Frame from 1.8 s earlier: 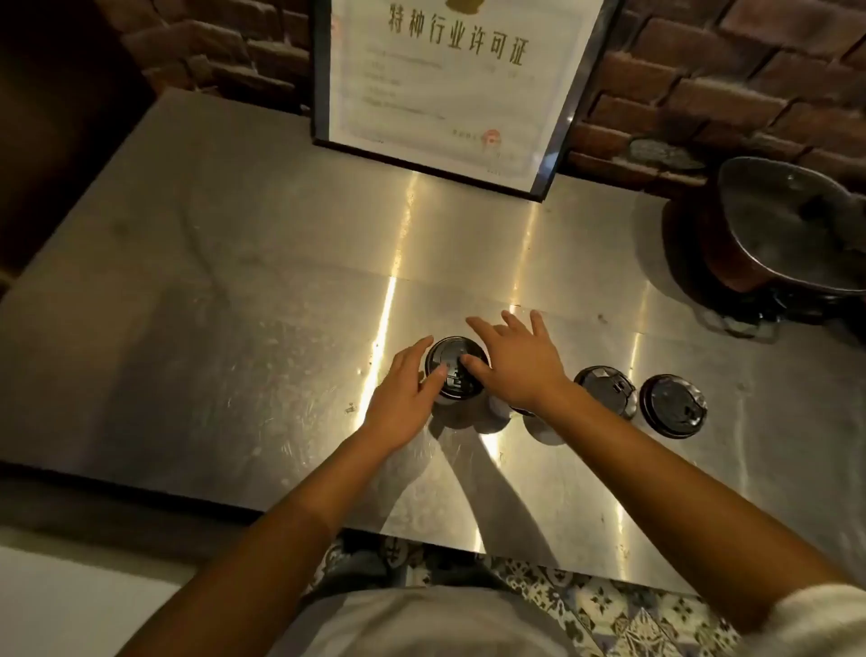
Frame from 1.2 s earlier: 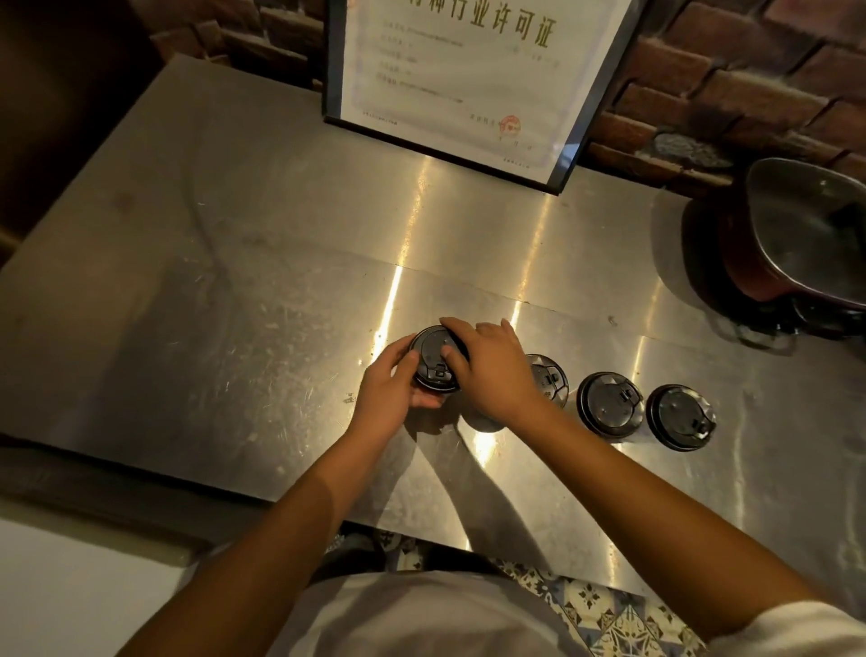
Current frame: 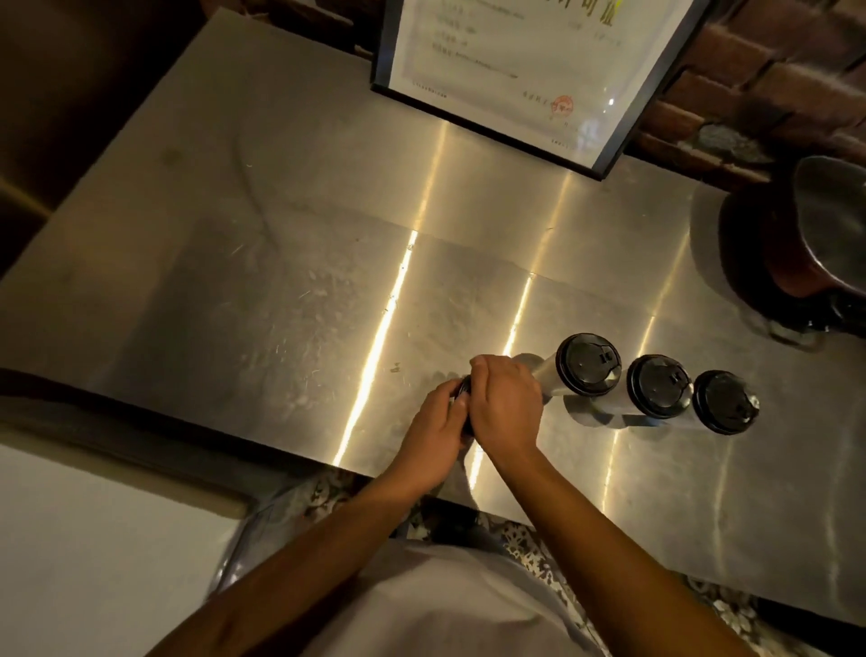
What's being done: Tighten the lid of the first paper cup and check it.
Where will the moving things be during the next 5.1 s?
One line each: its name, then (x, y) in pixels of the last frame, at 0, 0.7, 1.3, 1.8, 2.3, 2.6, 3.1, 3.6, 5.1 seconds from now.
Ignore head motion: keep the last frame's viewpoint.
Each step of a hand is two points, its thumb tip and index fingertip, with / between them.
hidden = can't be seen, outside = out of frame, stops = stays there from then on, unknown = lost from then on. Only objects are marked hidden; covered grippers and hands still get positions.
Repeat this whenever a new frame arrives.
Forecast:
white paper cup with black lid: (467, 404) (472, 413) (469, 408) (494, 413) (517, 399) (549, 416) (539, 419) (521, 406) (534, 391)
left hand: (465, 388)/(478, 377) (459, 395)/(468, 377) (460, 392)/(469, 376) (464, 392)/(479, 378) (487, 365)/(480, 343) (546, 419)/(532, 371) (537, 406)/(514, 378) (496, 344)/(492, 350) (474, 311)/(494, 349)
right hand: (484, 367)/(477, 386) (476, 358)/(478, 379) (475, 359)/(478, 366) (497, 373)/(499, 378) (596, 360)/(547, 348) (595, 363)/(542, 377) (584, 368)/(550, 382) (594, 386)/(565, 360) (598, 386)/(590, 342)

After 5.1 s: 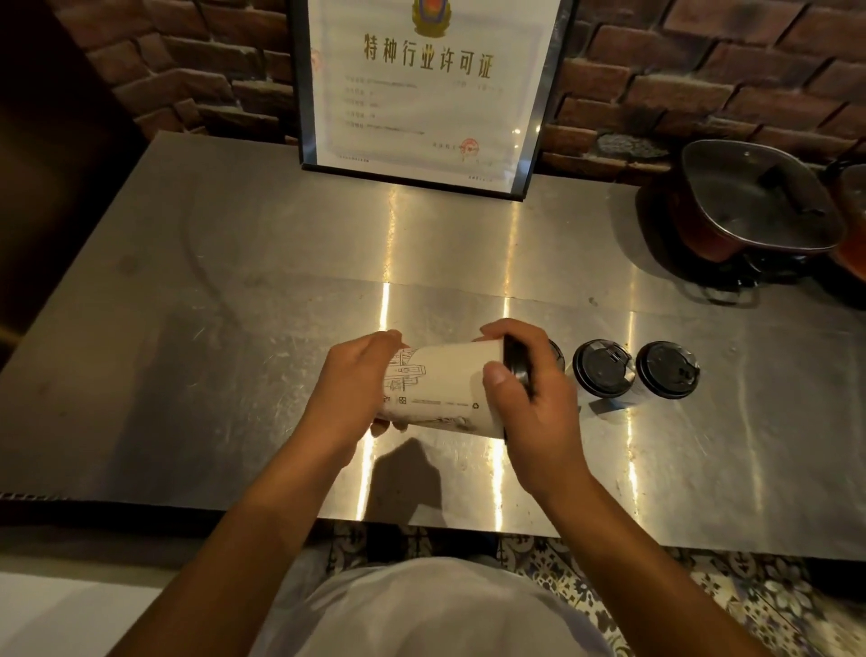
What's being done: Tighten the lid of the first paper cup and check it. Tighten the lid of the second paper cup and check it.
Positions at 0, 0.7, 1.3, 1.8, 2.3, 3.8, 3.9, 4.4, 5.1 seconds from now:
white paper cup with black lid: (448, 387) (447, 380) (467, 392) (480, 387) (486, 380) (391, 363) (391, 366) (414, 376) (414, 376)
white paper cup with black lid: (556, 358) (556, 358) (556, 358) (556, 358) (556, 358) (556, 358) (556, 358) (547, 361) (534, 367)
left hand: (391, 332)/(415, 361) (396, 343)/(418, 364) (424, 344)/(436, 355) (460, 371)/(441, 350) (439, 358)/(453, 353) (365, 353)/(370, 328) (366, 354)/(371, 330) (427, 331)/(421, 304) (521, 357)/(525, 331)
right hand: (492, 368)/(484, 334) (483, 356)/(477, 325) (513, 353)/(489, 356) (501, 359)/(507, 343) (501, 375)/(486, 356) (390, 362)/(402, 327) (390, 363)/(402, 329) (483, 338)/(487, 305) (552, 349)/(544, 329)

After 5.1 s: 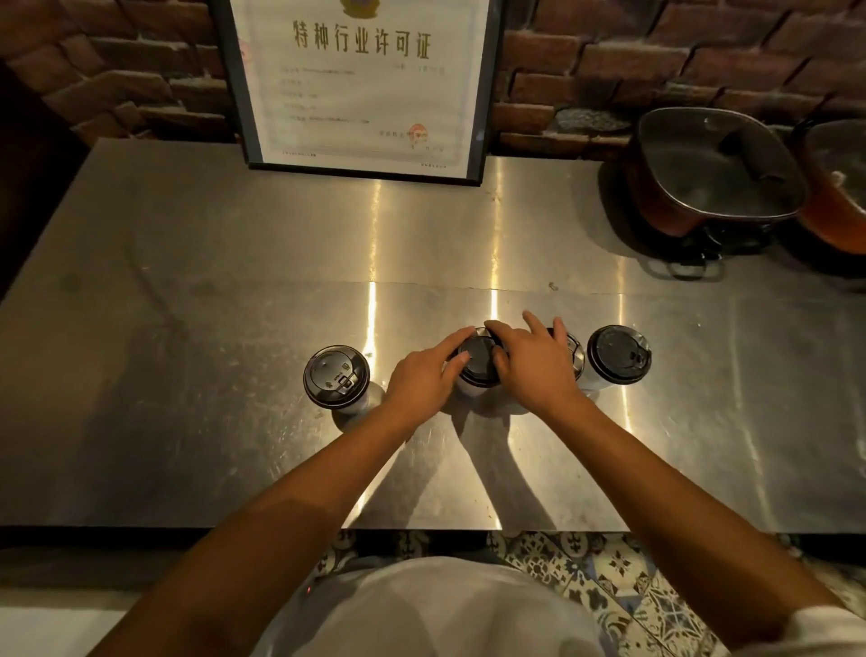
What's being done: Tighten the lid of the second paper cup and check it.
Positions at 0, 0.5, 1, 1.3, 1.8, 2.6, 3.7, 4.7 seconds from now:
white paper cup with black lid: (478, 362) (468, 367) (448, 409) (449, 414) (430, 415) (437, 424) (564, 435) (545, 429)
left hand: (464, 352)/(469, 324) (441, 349)/(448, 328) (429, 397)/(440, 373) (437, 402)/(446, 377) (437, 400)/(441, 377) (419, 404)/(441, 402) (497, 424)/(469, 369) (426, 352)/(431, 361)
right hand: (497, 342)/(490, 321) (476, 332)/(471, 327) (469, 384)/(466, 374) (477, 388)/(476, 370) (458, 372)/(457, 391) (448, 375)/(459, 380) (520, 366)/(474, 378) (526, 361)/(505, 352)

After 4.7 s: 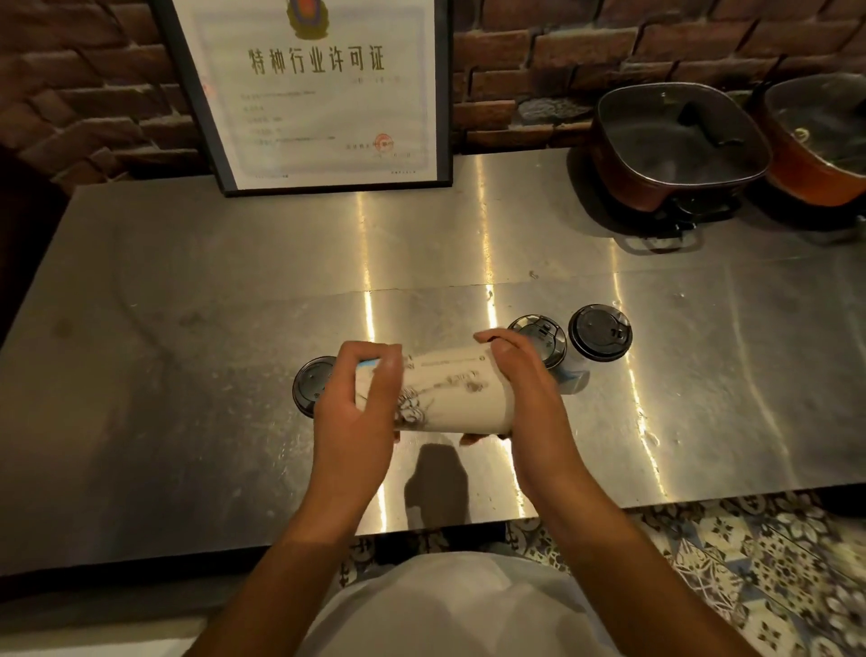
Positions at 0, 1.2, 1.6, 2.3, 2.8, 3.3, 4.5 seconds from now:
white paper cup with black lid: (440, 390) (449, 403) (438, 397) (438, 407) (440, 412) (439, 403) (450, 396)
left hand: (393, 349)/(400, 358) (422, 396)/(419, 364) (390, 372)/(400, 363) (385, 377)/(393, 370) (384, 375)/(410, 396) (421, 397)/(410, 364) (397, 383)/(400, 353)
right hand: (490, 346)/(473, 340) (480, 353)/(453, 376) (481, 352)/(461, 349) (483, 384)/(473, 354) (476, 391)/(470, 353) (462, 378)/(468, 348) (480, 375)/(480, 341)

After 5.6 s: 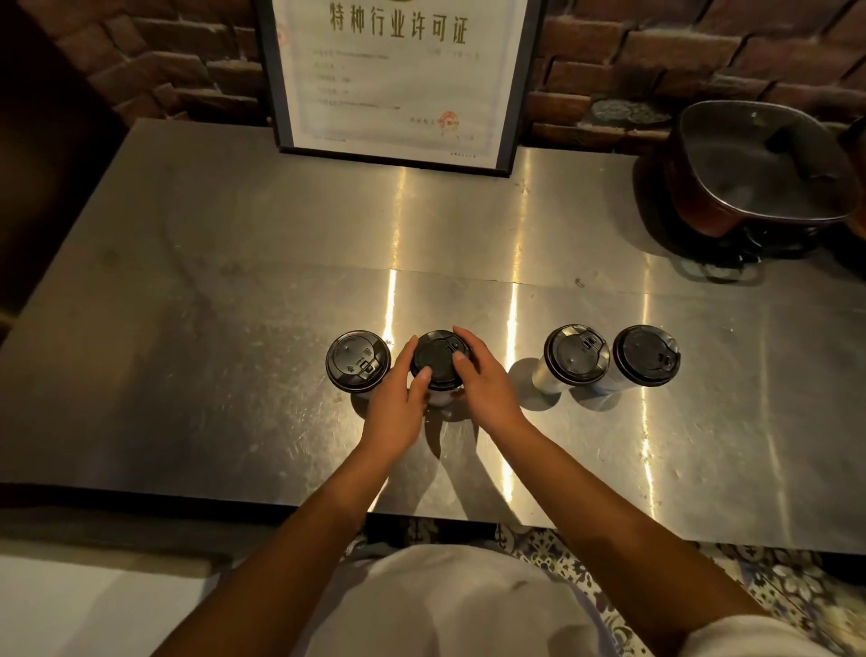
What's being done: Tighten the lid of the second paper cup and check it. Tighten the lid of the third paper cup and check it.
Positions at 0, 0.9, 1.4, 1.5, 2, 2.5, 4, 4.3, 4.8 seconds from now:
white paper cup with black lid: (440, 366) (467, 375) stops
white paper cup with black lid: (570, 359) (570, 359) (570, 359) (570, 359) (572, 359) (555, 384) (544, 407) (563, 417) (602, 374)
left hand: (427, 368)/(414, 337) (428, 372)/(409, 337) (544, 352)/(529, 302) (559, 349)/(543, 302) (568, 359)/(556, 323) (545, 382)/(536, 348) (537, 397)/(537, 376) (533, 414)/(547, 387) (602, 383)/(579, 328)
right hand: (457, 353)/(454, 331) (467, 348)/(479, 326) (579, 337)/(579, 304) (587, 340)/(585, 307) (581, 341)/(578, 322) (563, 364)/(558, 349) (538, 363)/(549, 377) (557, 369)/(559, 379) (645, 323)/(615, 343)

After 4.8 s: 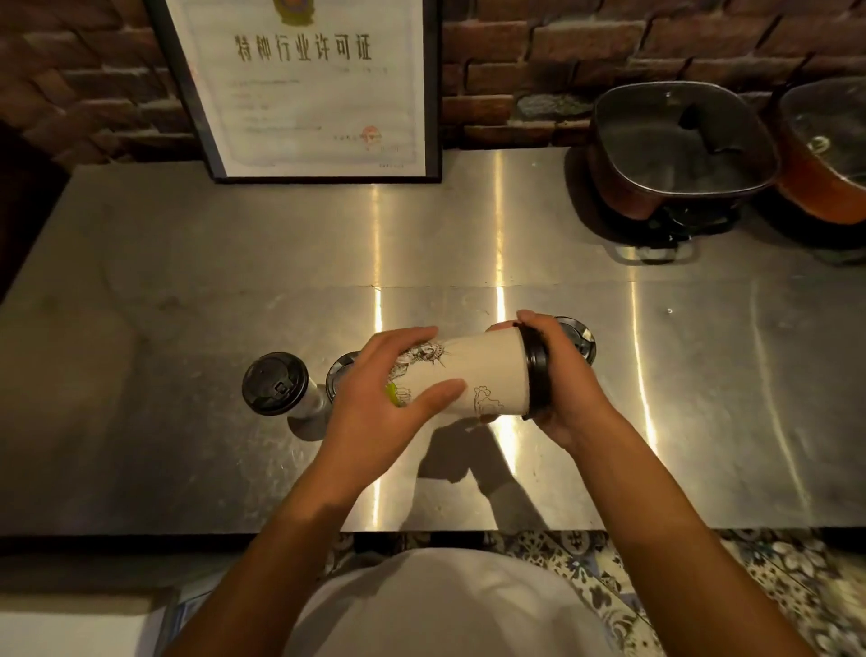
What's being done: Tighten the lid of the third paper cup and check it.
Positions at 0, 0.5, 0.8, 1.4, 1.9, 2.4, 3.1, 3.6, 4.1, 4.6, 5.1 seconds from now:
white paper cup with black lid: (467, 374) (438, 384) (402, 366) (357, 328) (392, 321) (349, 342) (348, 331) (388, 346) (371, 321) (403, 345) (393, 339)
left hand: (457, 384)/(437, 330) (409, 376)/(402, 324) (374, 374)/(359, 323) (267, 288)/(306, 281) (342, 289)/(348, 253) (285, 276)/(316, 302) (315, 271)/(313, 282) (372, 327)/(366, 288) (326, 274)/(344, 283) (385, 333)/(381, 276) (350, 288)/(368, 294)
right hand: (519, 317)/(494, 339) (492, 318)/(459, 343) (471, 286)/(429, 288) (434, 268)/(404, 272) (464, 256)/(427, 283) (397, 328)/(397, 282) (418, 310)/(415, 273) (458, 284)/(409, 305) (444, 285)/(433, 263) (446, 296)/(428, 298) (429, 319)/(435, 279)

